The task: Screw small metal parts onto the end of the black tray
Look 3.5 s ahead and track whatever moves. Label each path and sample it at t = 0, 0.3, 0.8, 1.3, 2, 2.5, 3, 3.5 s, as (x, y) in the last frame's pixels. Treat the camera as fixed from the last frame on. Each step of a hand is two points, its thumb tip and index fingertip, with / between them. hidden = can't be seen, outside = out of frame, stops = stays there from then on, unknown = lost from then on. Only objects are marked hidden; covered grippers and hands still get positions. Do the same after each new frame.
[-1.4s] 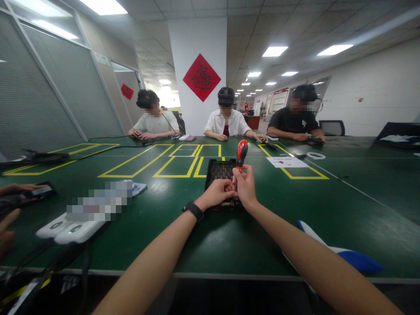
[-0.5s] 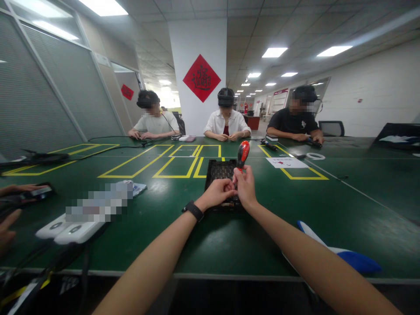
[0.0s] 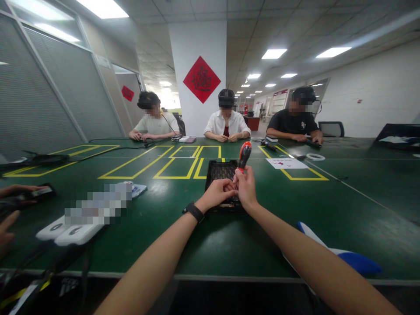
red and black screwdriver: (241, 166) (240, 165) (240, 165) (239, 165) (240, 161) (193, 164) (198, 176) (198, 174)
left hand: (238, 193)/(235, 193) (239, 194)/(235, 194) (239, 195)/(234, 194) (238, 194)/(236, 195) (234, 182)/(236, 188) (195, 174)/(197, 178) (195, 185)/(195, 186) (195, 185)/(195, 186)
right hand: (239, 170)/(239, 169) (238, 170)/(237, 170) (237, 171)/(237, 169) (238, 171)/(234, 169) (242, 166)/(237, 162) (256, 170)/(251, 171) unknown

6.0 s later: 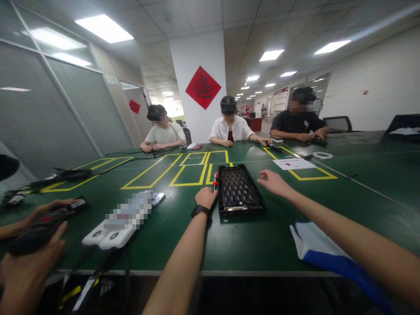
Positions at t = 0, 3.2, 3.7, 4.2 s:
black tray: (239, 190) hidden (351, 202) (351, 202)

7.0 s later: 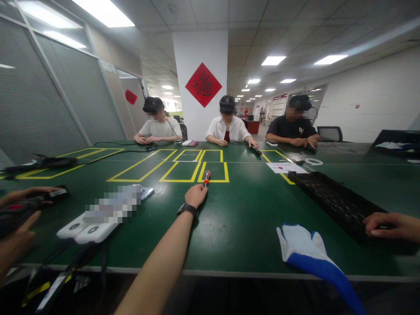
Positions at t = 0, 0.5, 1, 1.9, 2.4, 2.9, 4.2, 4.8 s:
red and black screwdriver: (206, 180) (206, 181) (207, 179) (245, 168) (252, 179) (254, 185) stops
black tray: (337, 205) hidden hidden (233, 191) stops
small brass-colored metal part: hidden hidden hidden (234, 188) (234, 188) (234, 188) (226, 204) (222, 206)
left hand: (207, 188)/(204, 194) (207, 188)/(204, 193) (208, 185)/(204, 188) (228, 181)/(228, 183) (210, 185)/(212, 176) stops

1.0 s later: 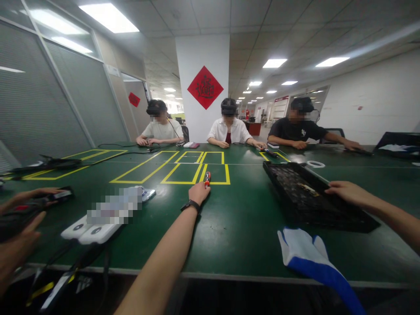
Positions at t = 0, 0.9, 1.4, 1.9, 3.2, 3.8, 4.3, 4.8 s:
red and black screwdriver: (207, 181) (245, 171) (252, 182) (255, 188) stops
small brass-colored metal part: hidden (234, 190) (234, 190) (235, 190) (226, 207) stops
left hand: (209, 187)/(205, 189) (229, 183)/(229, 186) (211, 187)/(213, 178) stops

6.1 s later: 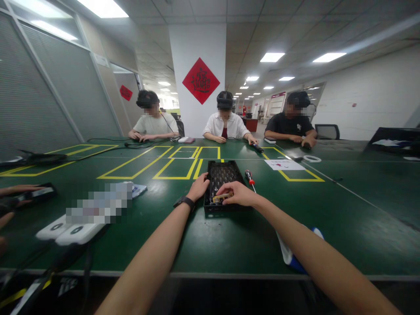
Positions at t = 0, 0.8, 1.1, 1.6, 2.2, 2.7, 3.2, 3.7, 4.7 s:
left hand: (207, 181)/(209, 173) (207, 181)/(209, 174) (207, 181)/(209, 174) (207, 181)/(209, 174) (207, 181)/(209, 174) (208, 181)/(209, 174) (207, 181)/(209, 174) (203, 174)/(202, 174) (199, 180)/(201, 181)

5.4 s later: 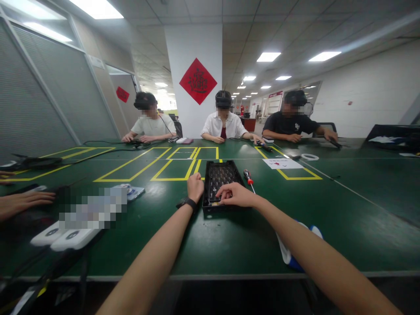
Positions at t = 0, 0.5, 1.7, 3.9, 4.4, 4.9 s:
left hand: (198, 182)/(200, 183) (206, 175)/(204, 182) (207, 177)/(204, 184) unknown

